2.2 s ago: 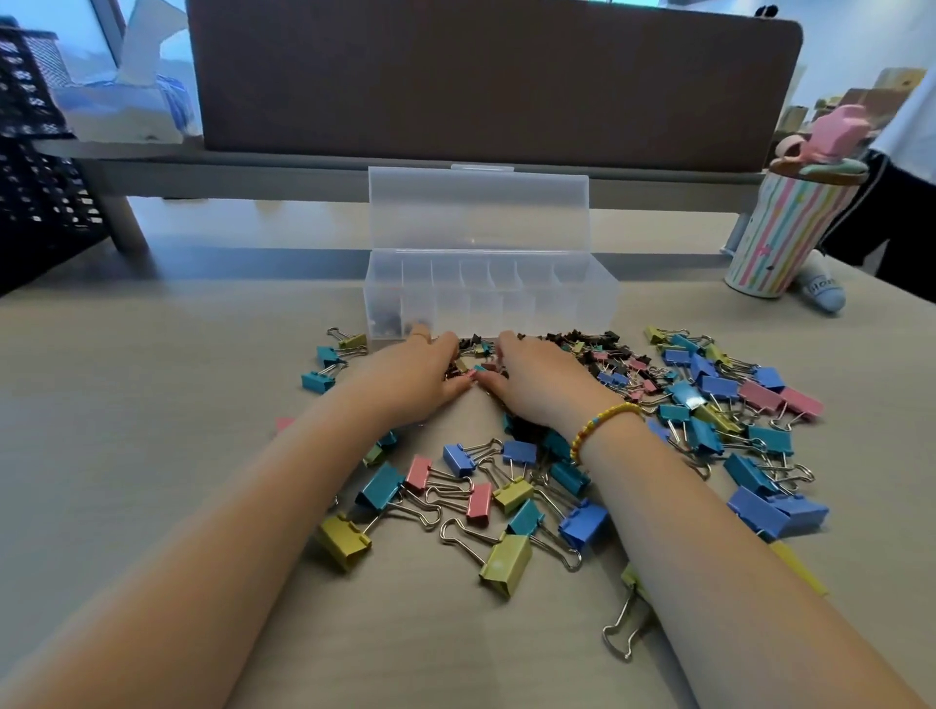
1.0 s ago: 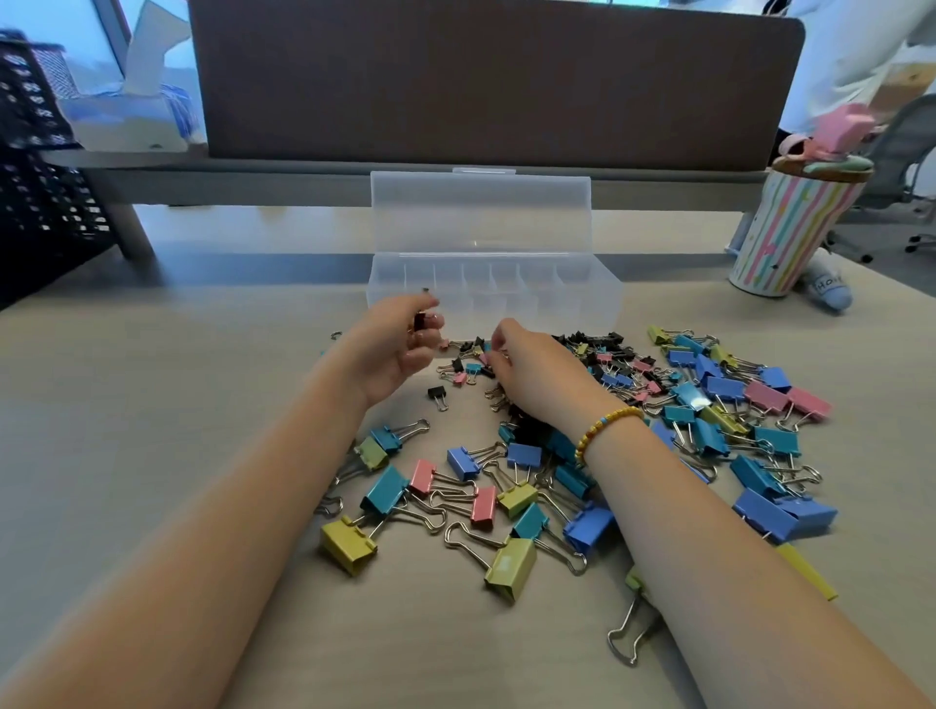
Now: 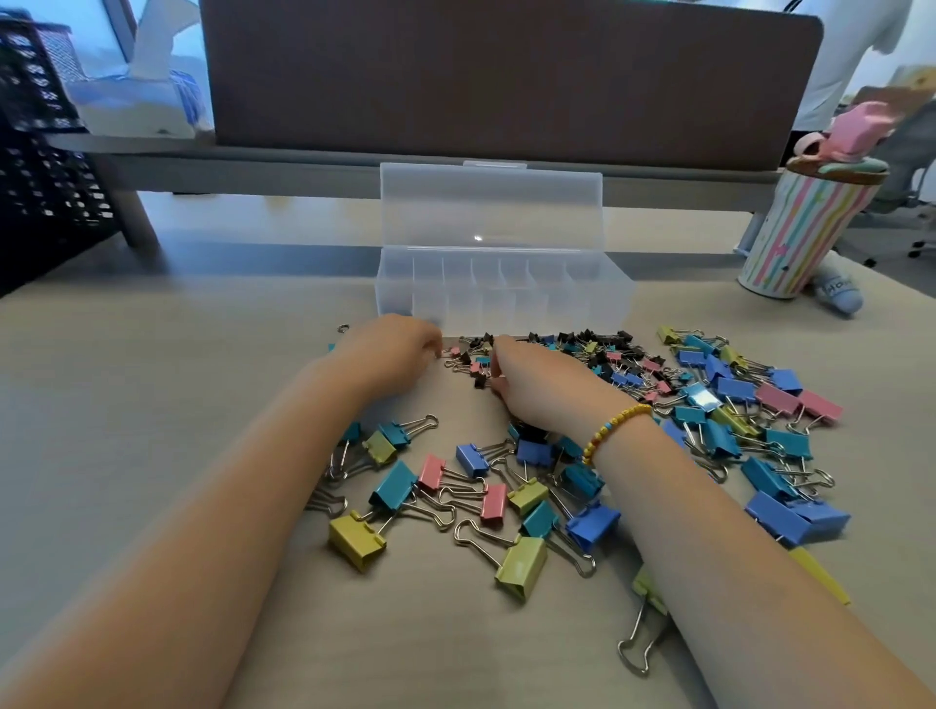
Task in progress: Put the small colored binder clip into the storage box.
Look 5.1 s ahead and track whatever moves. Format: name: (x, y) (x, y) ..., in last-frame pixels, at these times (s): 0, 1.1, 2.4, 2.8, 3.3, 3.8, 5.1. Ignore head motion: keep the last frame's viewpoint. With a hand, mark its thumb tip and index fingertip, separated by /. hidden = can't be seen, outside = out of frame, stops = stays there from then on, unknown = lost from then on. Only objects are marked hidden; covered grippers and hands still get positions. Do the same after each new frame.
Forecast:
handful of small binder clips: hidden (538, 342) hidden (501, 363) hidden hidden hidden
left hand: (429, 338)/(439, 341) (461, 320)/(444, 335) (423, 318)/(450, 320) (454, 354)/(475, 338) (471, 354)/(435, 357) (462, 369)/(451, 373) (451, 317)/(466, 328)
right hand: (494, 378)/(496, 364) (527, 322)/(515, 327) (493, 338)/(495, 343) (485, 364)/(489, 350) (480, 369)/(493, 359) (485, 370)/(504, 355) (480, 383)/(518, 355)

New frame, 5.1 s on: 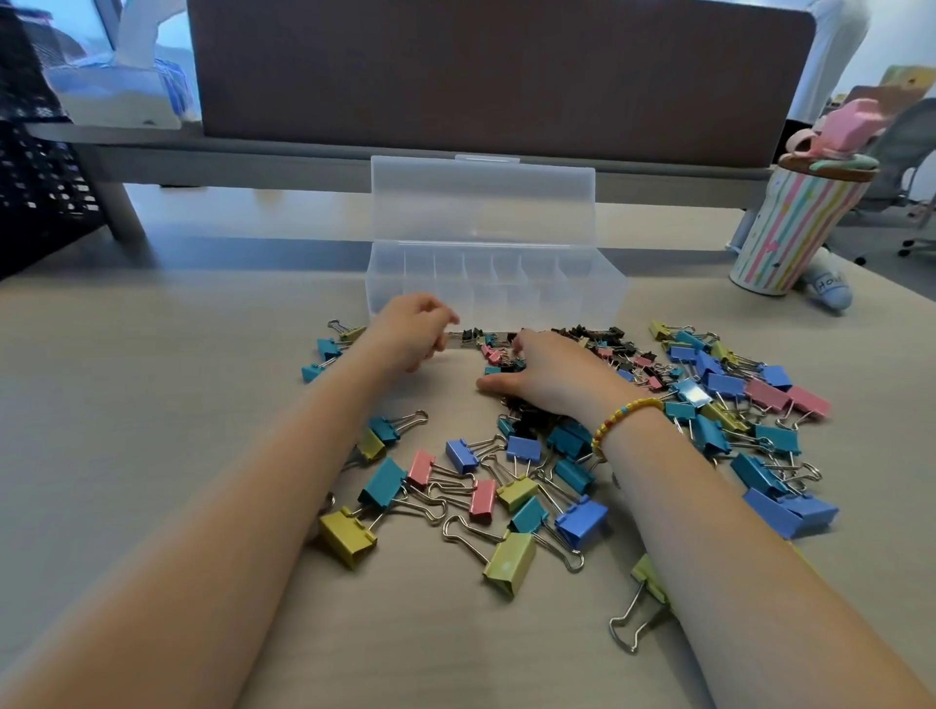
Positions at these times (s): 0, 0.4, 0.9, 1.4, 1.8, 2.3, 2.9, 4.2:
handful of small binder clips: hidden hidden (441, 353) (457, 357) (432, 295) (433, 309) hidden hidden
handful of small binder clips: hidden hidden hidden hidden (551, 314) (528, 298) hidden hidden
left hand: (442, 312)/(458, 323) (452, 338)/(465, 320) (465, 362)/(455, 336) (462, 355)/(447, 363) (440, 285)/(436, 285) (440, 302)/(447, 303) (484, 317)/(478, 351) (476, 362)/(448, 358)
right hand: (471, 379)/(510, 351) (468, 373)/(498, 343) (465, 370)/(495, 349) (489, 355)/(494, 345) (548, 300)/(554, 307) (523, 292)/(520, 287) (504, 309)/(537, 342) (472, 393)/(485, 368)

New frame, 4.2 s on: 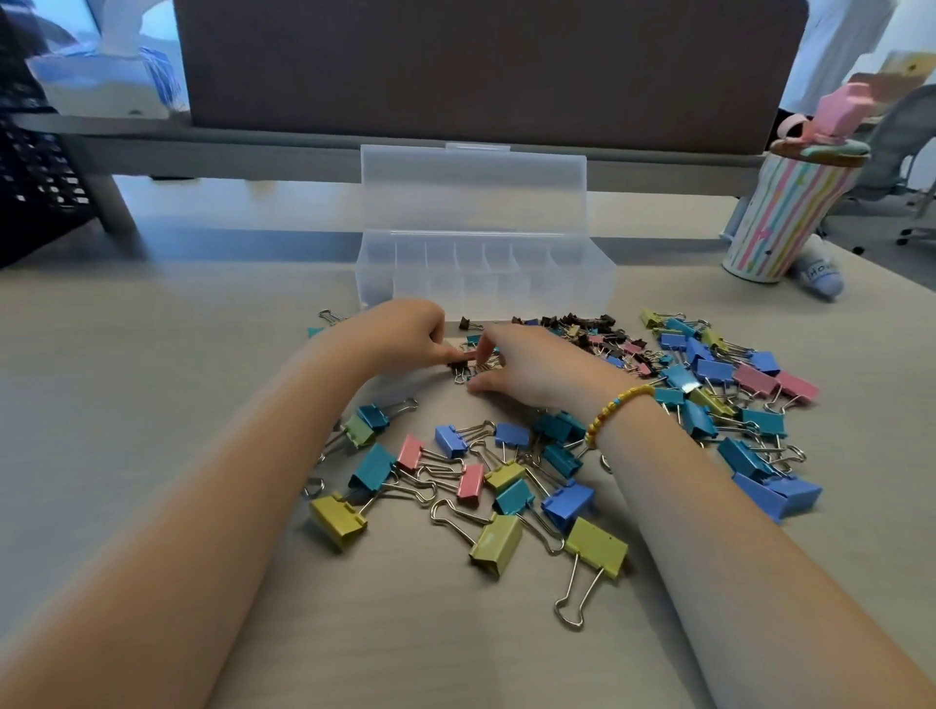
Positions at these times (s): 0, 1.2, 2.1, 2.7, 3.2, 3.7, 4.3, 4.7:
handful of small binder clips: hidden hidden (433, 288) (457, 347) hidden hidden hidden (443, 319)
handful of small binder clips: hidden (514, 310) (537, 326) hidden hidden hidden (543, 344) hidden
left hand: (466, 350)/(438, 346) (455, 360)/(427, 355) (435, 276)/(454, 274) (475, 365)/(481, 351) (474, 365)/(481, 346) (477, 375)/(486, 352) (467, 343)/(457, 341) (448, 298)/(468, 311)
right hand: (461, 380)/(475, 356) (507, 298)/(501, 312) (519, 316)/(498, 308) (476, 372)/(491, 342) (471, 365)/(480, 342) (500, 337)/(506, 343) (510, 292)/(520, 315) (488, 326)/(482, 320)

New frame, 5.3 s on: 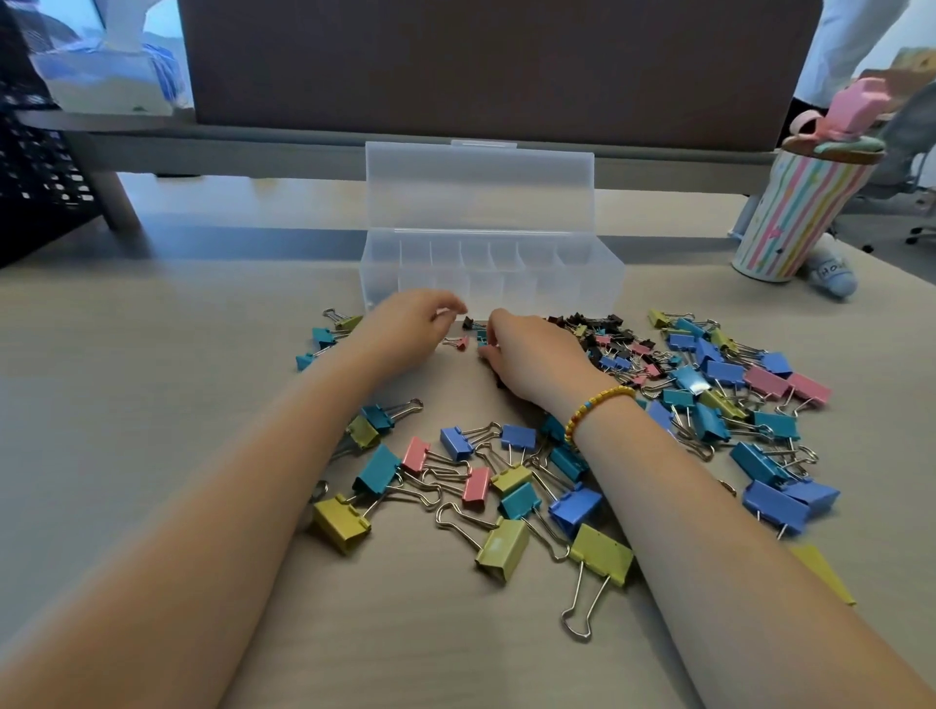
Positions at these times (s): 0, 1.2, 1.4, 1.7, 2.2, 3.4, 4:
handful of small binder clips: hidden (548, 325) (526, 331) hidden hidden hidden hidden
medium blue binder clip: (456, 443) (456, 443) (456, 443) (456, 443) (456, 443) (456, 443) (445, 410)
left hand: (454, 308)/(465, 312) (477, 344)/(490, 317) (459, 343)/(466, 329) (470, 320)/(461, 332) (438, 260)/(428, 295) (439, 365)/(434, 350) (434, 355)/(411, 369)
right hand: (480, 338)/(492, 331) (530, 304)/(526, 304) (527, 323)/(500, 308) (489, 317)/(489, 326) (470, 339)/(478, 330) (455, 399)/(461, 385) (439, 415)/(459, 413)

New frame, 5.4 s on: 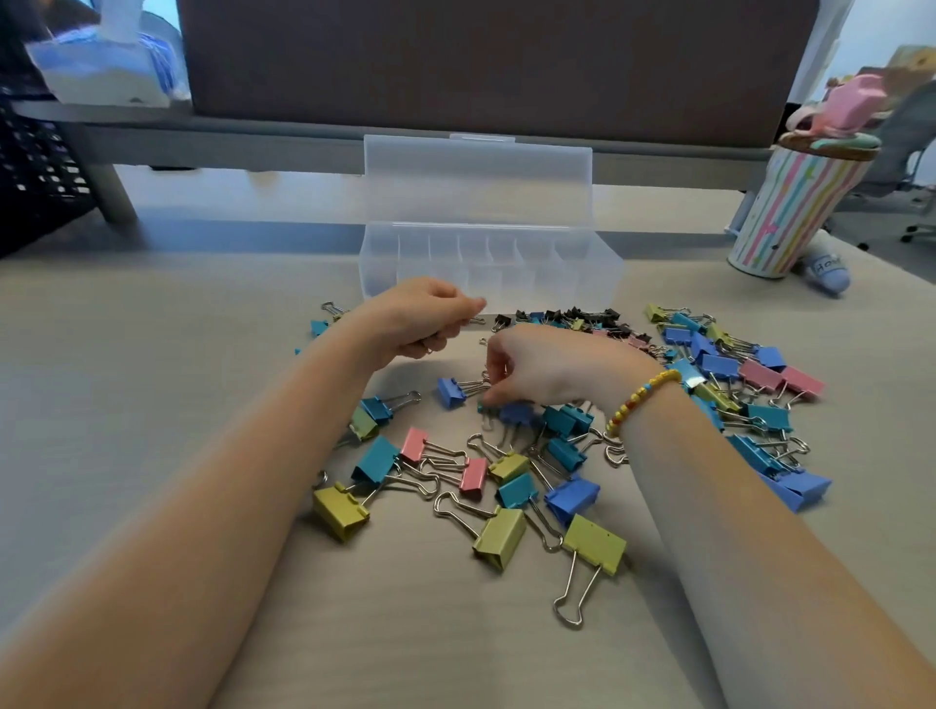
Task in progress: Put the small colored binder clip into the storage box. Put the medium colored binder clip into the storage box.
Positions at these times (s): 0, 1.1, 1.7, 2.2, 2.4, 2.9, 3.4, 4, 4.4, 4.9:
handful of small binder clips: hidden hidden hidden (452, 298) (420, 272) (348, 221) (341, 197) (414, 243) (414, 289) (414, 289)
handful of small binder clips: hidden hidden hidden hidden (551, 308) (438, 198) (399, 240) (382, 265) stops
left hand: (484, 301)/(466, 326) (468, 328)/(481, 318) (469, 344)/(457, 339) (472, 275)/(466, 285) (434, 252)/(431, 255) (336, 162)/(339, 199) (322, 161)/(329, 166) (410, 195)/(416, 213) (403, 231)/(402, 240) (480, 267)/(480, 258)
right hand: (475, 395)/(487, 382) (498, 363)/(469, 350) (491, 358)/(502, 350) (500, 312)/(504, 319) (524, 289)/(528, 285) (443, 195)/(437, 190) (406, 208)/(382, 203) (463, 192)/(448, 176) (464, 203)/(446, 184) (534, 237)/(512, 226)

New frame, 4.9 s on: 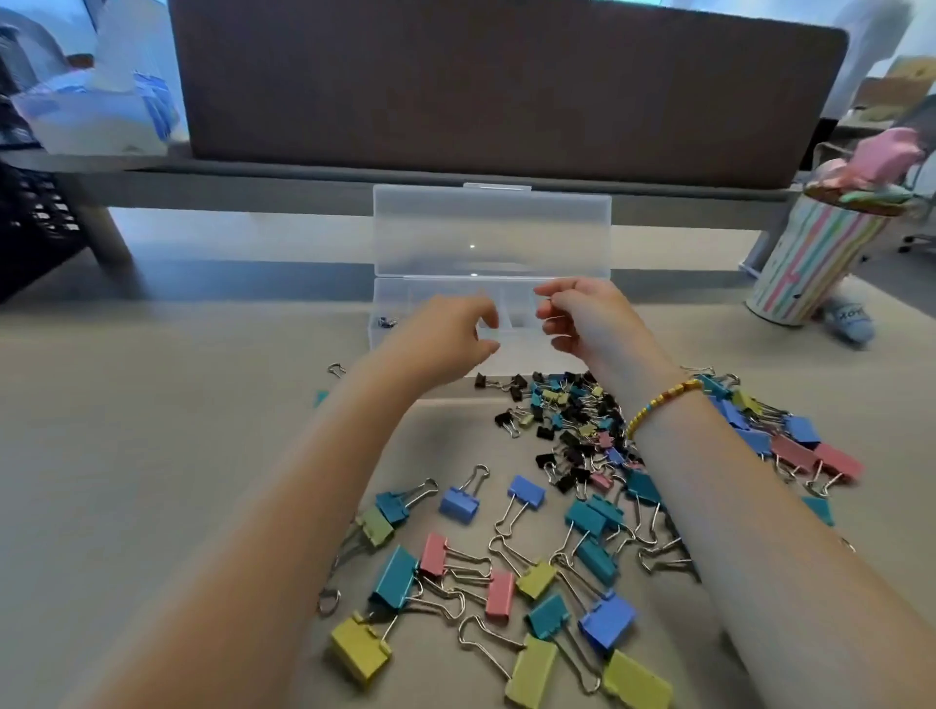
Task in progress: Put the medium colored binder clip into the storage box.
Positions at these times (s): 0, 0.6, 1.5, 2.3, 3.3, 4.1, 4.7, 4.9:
pile of small binder clips: (567, 421) (567, 421) (532, 406) (514, 402) (510, 400) (551, 448) (551, 448) hidden
few small dark binder clips: hidden hidden hidden hidden hidden (470, 341) (462, 374) (454, 376)
left hand: (497, 335)/(496, 322) (567, 466)/(541, 428) (515, 459)/(510, 366) (505, 439)/(500, 371) (482, 390)/(471, 384) (478, 341)/(492, 345) (491, 334)/(485, 364) (483, 349)/(481, 358)
right hand: (554, 302)/(531, 292) (592, 458)/(603, 445) (531, 466)/(540, 374) (507, 429)/(518, 361) (511, 402)/(526, 378) (551, 360)/(536, 363) (505, 403)/(517, 414) (484, 461)/(504, 451)

